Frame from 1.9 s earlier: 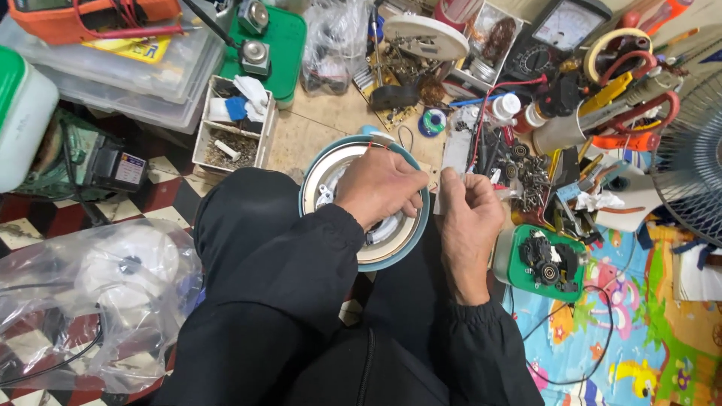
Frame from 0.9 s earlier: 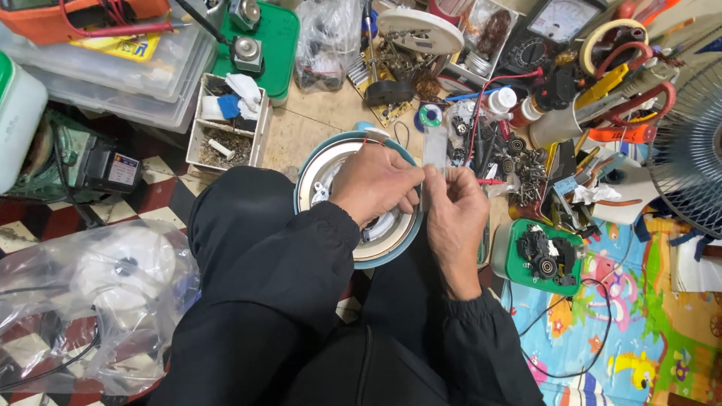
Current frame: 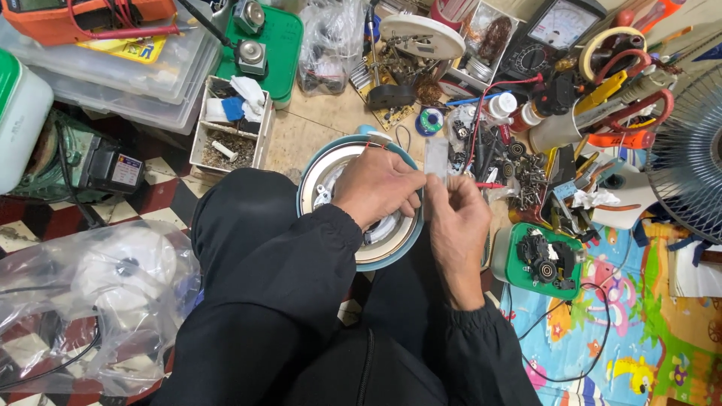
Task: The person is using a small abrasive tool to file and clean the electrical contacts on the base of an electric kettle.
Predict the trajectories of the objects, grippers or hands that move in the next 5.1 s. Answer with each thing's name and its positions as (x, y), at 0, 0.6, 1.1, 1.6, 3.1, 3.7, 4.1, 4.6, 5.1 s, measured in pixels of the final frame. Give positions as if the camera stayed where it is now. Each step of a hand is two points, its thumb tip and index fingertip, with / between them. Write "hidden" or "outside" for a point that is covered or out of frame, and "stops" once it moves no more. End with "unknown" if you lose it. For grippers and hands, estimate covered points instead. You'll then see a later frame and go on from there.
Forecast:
flat grey abrasive file: (435, 164) (439, 163) (441, 164) (442, 164) (436, 146) (449, 156) (436, 161) hidden hidden
right hand: (434, 176)/(433, 197) (436, 173)/(435, 195) (436, 177)/(436, 199) (435, 174)/(434, 198) (431, 165)/(432, 172) (446, 173)/(447, 179) (433, 175)/(432, 187) (524, 214)/(514, 228) (483, 226)/(496, 213)

